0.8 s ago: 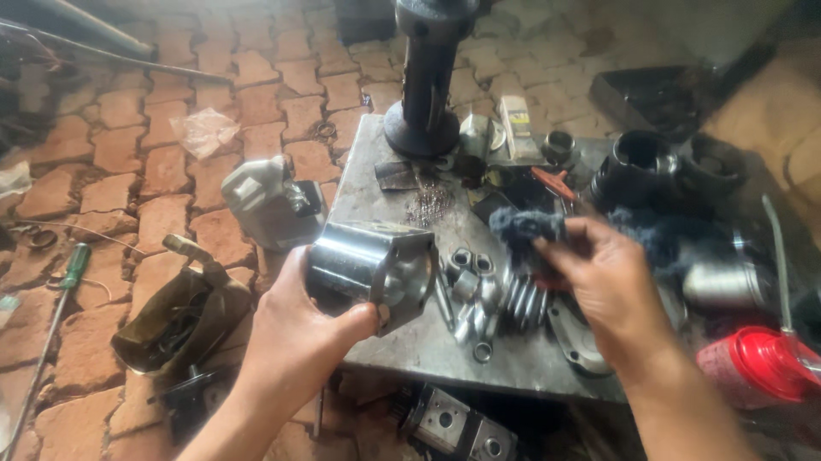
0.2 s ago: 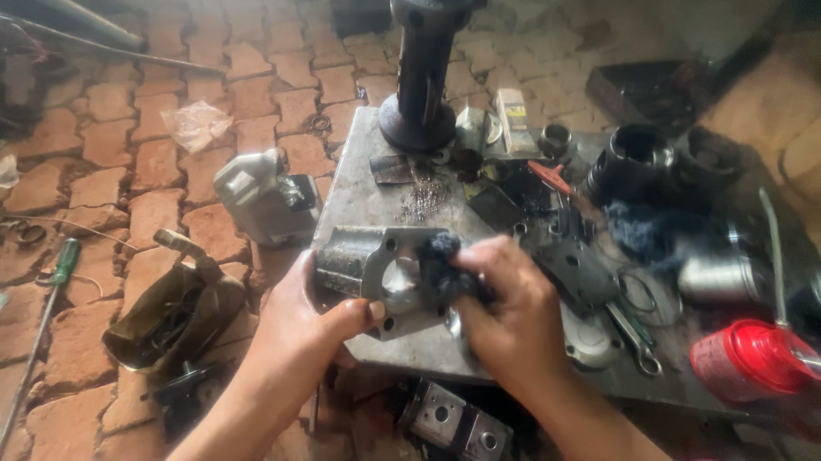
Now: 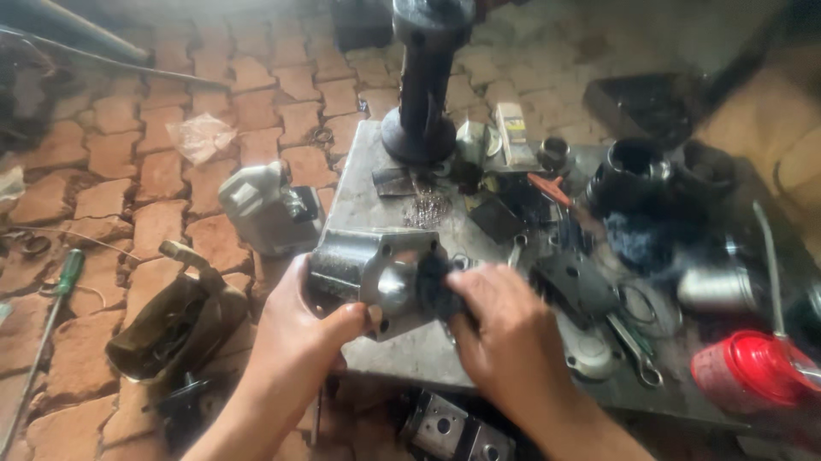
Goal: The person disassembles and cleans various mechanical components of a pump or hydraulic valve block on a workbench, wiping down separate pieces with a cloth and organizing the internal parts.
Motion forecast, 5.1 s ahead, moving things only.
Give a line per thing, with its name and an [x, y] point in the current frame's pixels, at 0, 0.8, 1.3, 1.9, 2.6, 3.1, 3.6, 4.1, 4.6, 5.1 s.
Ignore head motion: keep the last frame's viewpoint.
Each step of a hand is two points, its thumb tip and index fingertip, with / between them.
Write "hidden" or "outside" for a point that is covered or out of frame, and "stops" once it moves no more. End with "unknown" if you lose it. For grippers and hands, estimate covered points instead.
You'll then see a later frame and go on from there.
metal gear pump housing: [377, 279] [389, 282] [375, 283] [362, 308] [394, 318] stops
small dark blue cleaning rag: [439, 284] [475, 255] [441, 282] [471, 279] [429, 279] [402, 280] [414, 288] [478, 262] [429, 297] [541, 295]
left hand: [364, 309]/[355, 266] [382, 312]/[364, 280] [386, 316]/[349, 275] [373, 371]/[350, 293] [404, 369]/[348, 273] [404, 365]/[355, 276] [405, 369]/[357, 283] [409, 367]/[352, 261] [437, 323]/[437, 274] [472, 338]/[468, 302]
right hand: [456, 308]/[452, 281] [466, 289]/[462, 267] [461, 298]/[446, 275] [498, 299]/[481, 275] [445, 292]/[431, 276] [413, 292]/[405, 279] [432, 293]/[421, 278] [478, 272]/[465, 270] [448, 325]/[420, 317] [566, 292]/[566, 282]

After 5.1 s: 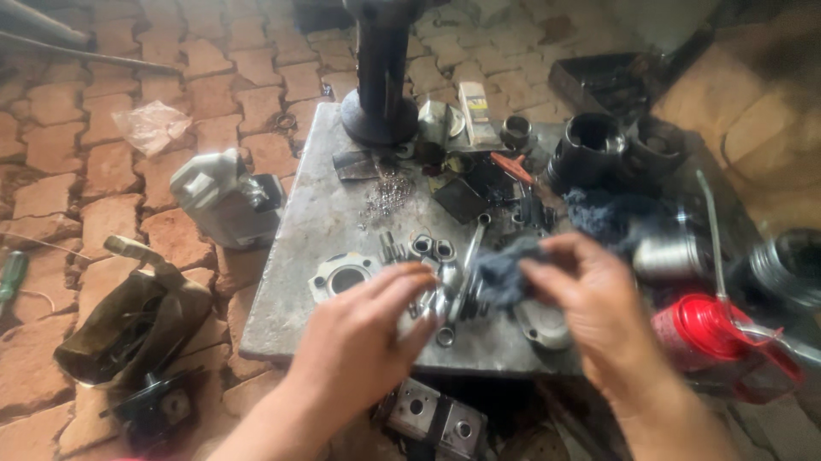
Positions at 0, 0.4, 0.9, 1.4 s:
small dark blue cleaning rag: [505, 271] [579, 277] [578, 277] [508, 299]
left hand: [436, 317]/[430, 282] [354, 283]/[334, 239] [355, 289]/[337, 251] [356, 295]/[340, 259]
right hand: [529, 268]/[528, 258] [600, 280]/[610, 265] [611, 287]/[607, 262] [526, 294]/[522, 274]

